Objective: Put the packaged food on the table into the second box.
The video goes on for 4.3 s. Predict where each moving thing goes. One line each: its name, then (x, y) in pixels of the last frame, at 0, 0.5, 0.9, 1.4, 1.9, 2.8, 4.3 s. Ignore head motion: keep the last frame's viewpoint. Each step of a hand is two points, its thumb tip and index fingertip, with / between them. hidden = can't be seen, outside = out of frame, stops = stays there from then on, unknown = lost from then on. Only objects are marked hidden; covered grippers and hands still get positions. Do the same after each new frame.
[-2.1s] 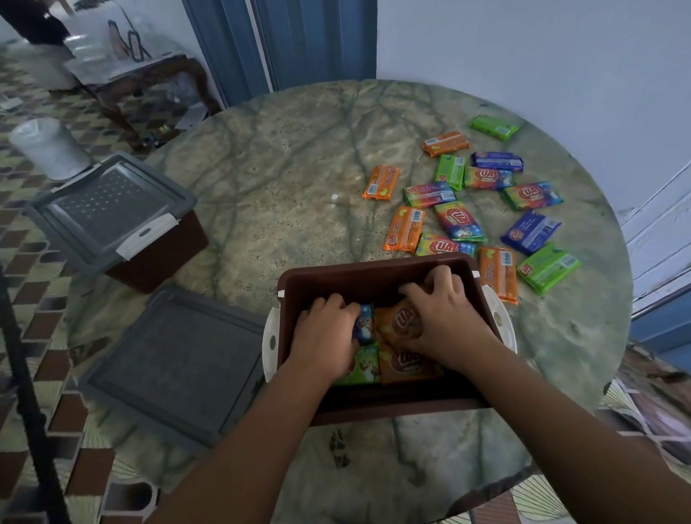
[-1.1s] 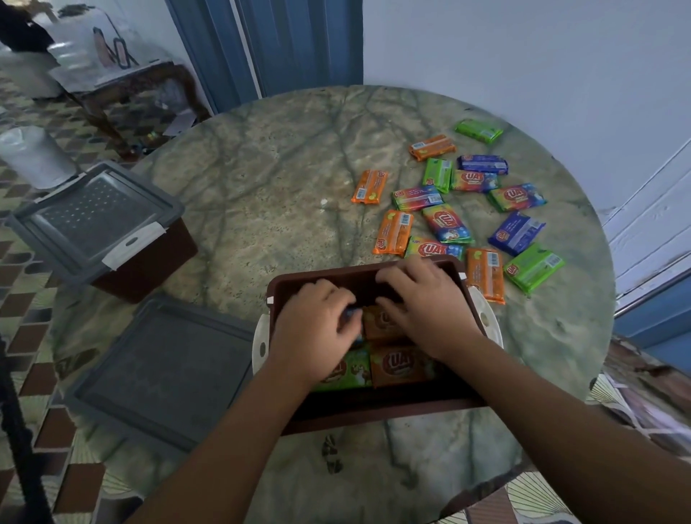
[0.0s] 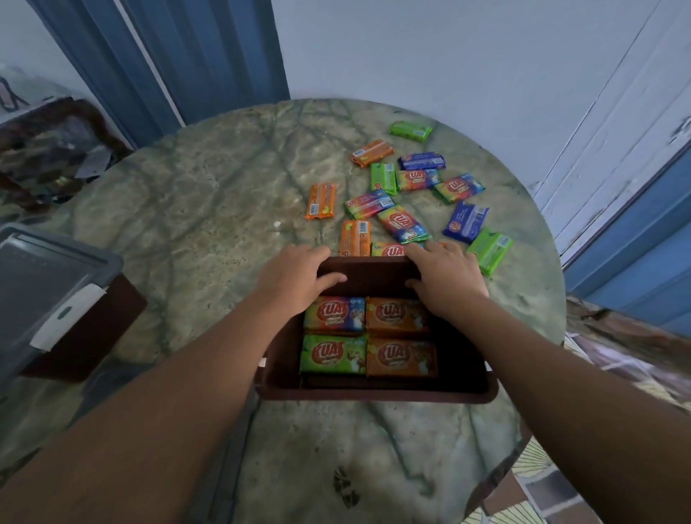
orange snack packet: (355, 239) (355, 239) (357, 242) (356, 246) (333, 201) (340, 341) (339, 349)
rainbow snack packet: (393, 251) (393, 251) (397, 254) (395, 255) (385, 215) (400, 345) (397, 353)
left hand: (345, 276)/(318, 274) (367, 234)/(346, 245) (363, 242)/(348, 233) (373, 254)/(345, 240) (354, 223)/(323, 196) (347, 358)/(346, 313) (342, 358)/(355, 323)
right hand: (406, 281)/(408, 251) (402, 232)/(405, 236) (394, 268)/(387, 242) (393, 265)/(392, 233) (375, 239)/(389, 197) (389, 367)/(387, 311) (390, 372)/(381, 319)

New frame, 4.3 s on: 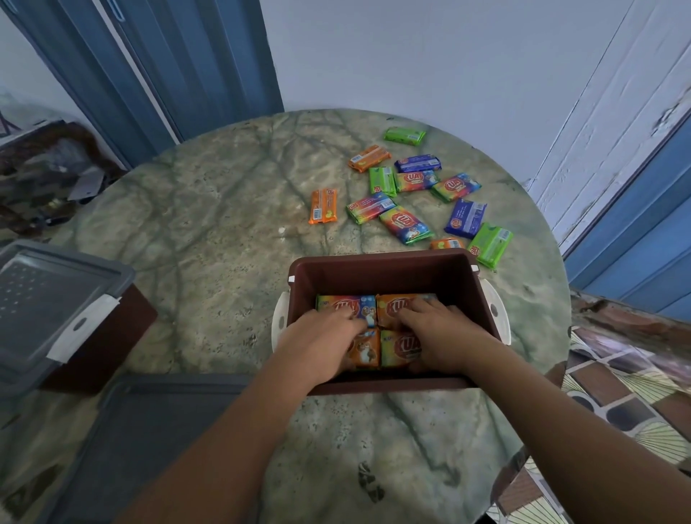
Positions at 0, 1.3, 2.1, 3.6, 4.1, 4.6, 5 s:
open brown plastic box: (389, 322) (438, 315) (463, 318) stops
orange snack packet: (352, 349) (409, 328) stops
rainbow snack packet: (410, 348) (471, 348) stops
orange snack packet: (447, 245) (447, 245) (458, 250) (457, 203) (434, 286) (438, 287) (430, 293)
green snack packet: (489, 245) (489, 245) (484, 248) (477, 214) (472, 310) stops
left hand: (358, 354)/(369, 320) (399, 261)/(381, 239) (460, 236)/(443, 226) (471, 222)/(445, 183) (437, 301)/(440, 277) (441, 283)/(446, 275) (431, 315)/(436, 284)
right hand: (406, 366)/(394, 315) (480, 275)/(485, 253) (499, 235)/(491, 228) (471, 220)/(503, 209) (469, 323)/(477, 282) stops

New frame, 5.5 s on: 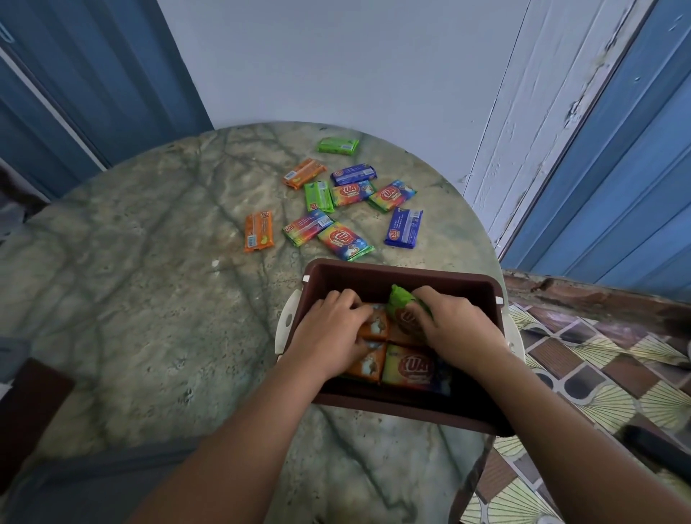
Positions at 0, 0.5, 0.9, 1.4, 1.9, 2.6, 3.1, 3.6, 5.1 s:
open brown plastic box: (399, 346) (399, 346) (399, 346) (399, 346) (402, 337) (398, 293) stops
orange snack packet: (364, 323) (363, 322) (362, 322) (356, 292) stops
green snack packet: (410, 310) (415, 321) (417, 326) (406, 275) stops
rainbow snack packet: (345, 241) (345, 241) (345, 241) (345, 241) (345, 241) (345, 241) (345, 241) (346, 244) (365, 311)
blue snack packet: (403, 227) (403, 227) (403, 227) (403, 227) (403, 227) (403, 227) (403, 227) (400, 228) (413, 298)
left hand: (370, 338)/(374, 307) (371, 339)/(375, 307) (369, 336)/(375, 307) (366, 290)/(354, 270) (351, 265)/(332, 269) (337, 244)/(318, 253) (342, 212)/(328, 244) (360, 226)/(327, 228) (377, 328)/(365, 302)
right hand: (408, 303)/(411, 303) (414, 299)/(405, 296) (400, 328)/(403, 295) (418, 300)/(426, 275) (425, 275)/(426, 260) (405, 241)/(402, 228) (396, 211)/(410, 231) (416, 236)/(389, 221) (412, 328)/(407, 280)

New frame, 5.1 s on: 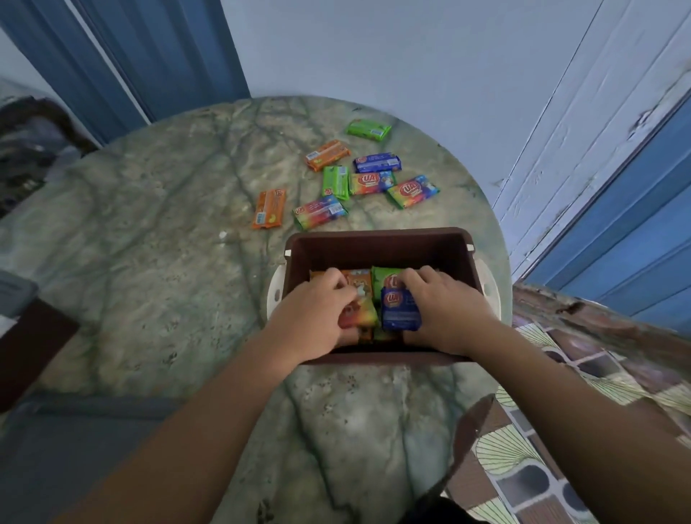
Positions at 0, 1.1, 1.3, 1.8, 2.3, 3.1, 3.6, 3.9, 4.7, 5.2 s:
rainbow snack packet: (352, 309) (348, 316) (349, 316) (347, 319) (348, 317) (346, 318) (349, 310) (340, 301) (343, 317) (343, 316)
blue snack packet: (403, 306) (398, 316) (398, 316) (395, 292) (396, 300) (397, 317) stops
left hand: (359, 330)/(353, 300) (352, 331)/(365, 286) (357, 339)/(362, 289) (356, 335)/(357, 288) (363, 338)/(361, 299) (356, 305)/(358, 287) (359, 318)/(353, 304) (338, 289)/(339, 264) (335, 328)/(343, 284) (352, 329)/(359, 290)
right hand: (395, 336)/(401, 285) (397, 339)/(395, 286) (396, 339)/(395, 283) (389, 293)/(390, 285) (399, 279)/(401, 287) (391, 291)/(393, 280) (394, 335)/(388, 285) (393, 338)/(389, 284) (392, 338)/(390, 284) (390, 331)/(377, 290)

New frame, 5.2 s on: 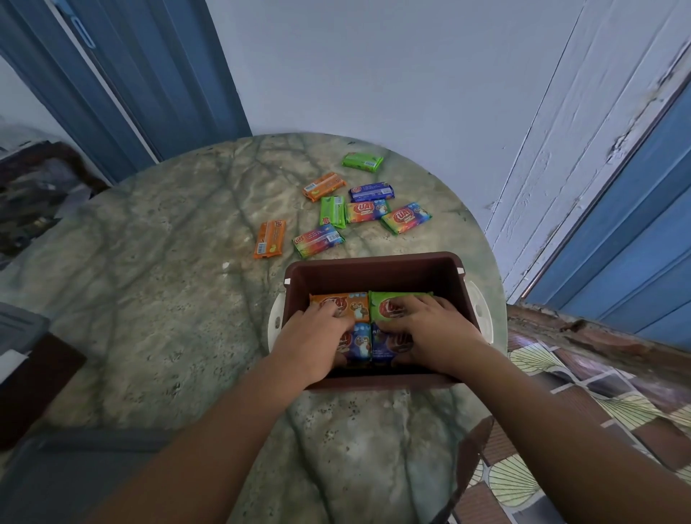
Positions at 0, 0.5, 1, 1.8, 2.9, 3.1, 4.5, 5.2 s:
open brown plastic box: (378, 321) (378, 321) (379, 324) (382, 279) (385, 273) stops
rainbow snack packet: (343, 341) (341, 322) stops
blue snack packet: (398, 341) (404, 295) stops
rainbow snack packet: (317, 240) (317, 240) (317, 240) (317, 240) (323, 243) (320, 246) (341, 273) (341, 275)
rainbow snack packet: (406, 217) (406, 217) (406, 217) (406, 217) (398, 223) (397, 226) (395, 260) (395, 262)
left hand: (351, 355)/(356, 316) (351, 300)/(336, 275) (334, 270)/(312, 268) (330, 242)/(307, 240) (319, 232)/(316, 227) (323, 253)/(310, 229) (359, 277)/(339, 251) (353, 285)/(346, 255)
right hand: (387, 355)/(374, 315) (398, 295)/(399, 266) (436, 275)/(419, 253) (422, 236)/(403, 210) (403, 222)/(393, 211) (400, 224)/(392, 214) (390, 276)/(379, 239) (387, 275)/(379, 245)

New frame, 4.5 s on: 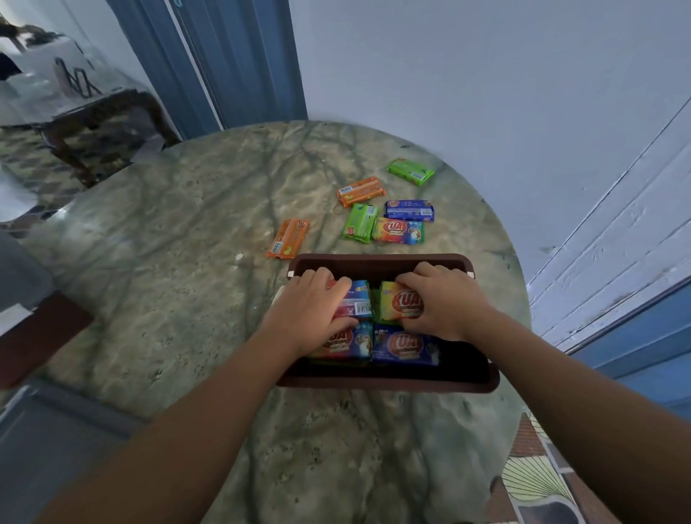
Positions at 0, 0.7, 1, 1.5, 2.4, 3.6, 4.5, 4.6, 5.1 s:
open brown plastic box: (383, 323) (383, 323) (383, 323) (383, 323) (383, 322) (363, 287) stops
rainbow snack packet: (345, 299) (345, 303) (353, 301) (347, 300) (322, 285) stops
rainbow snack packet: (408, 301) (407, 303) (405, 305) (405, 306) (372, 267) stops
green snack packet: (361, 221) (361, 221) (361, 221) (361, 221) (361, 221) (361, 221) (356, 229) (355, 231) (347, 232)
left hand: (359, 315)/(346, 278) (350, 321)/(351, 286) (357, 301)/(349, 295) (362, 312)/(354, 280) (350, 280)/(336, 254) (319, 241)/(299, 251) (307, 220)/(290, 223) (308, 230)/(284, 226) (313, 242)/(283, 233)
right hand: (394, 323)/(394, 274) (390, 322)/(392, 282) (390, 322)/(389, 282) (390, 321)/(391, 281) (410, 270)/(408, 247) (369, 234)/(364, 224) (373, 220)/(345, 221) (373, 223)/(344, 222) (365, 240)/(338, 221)

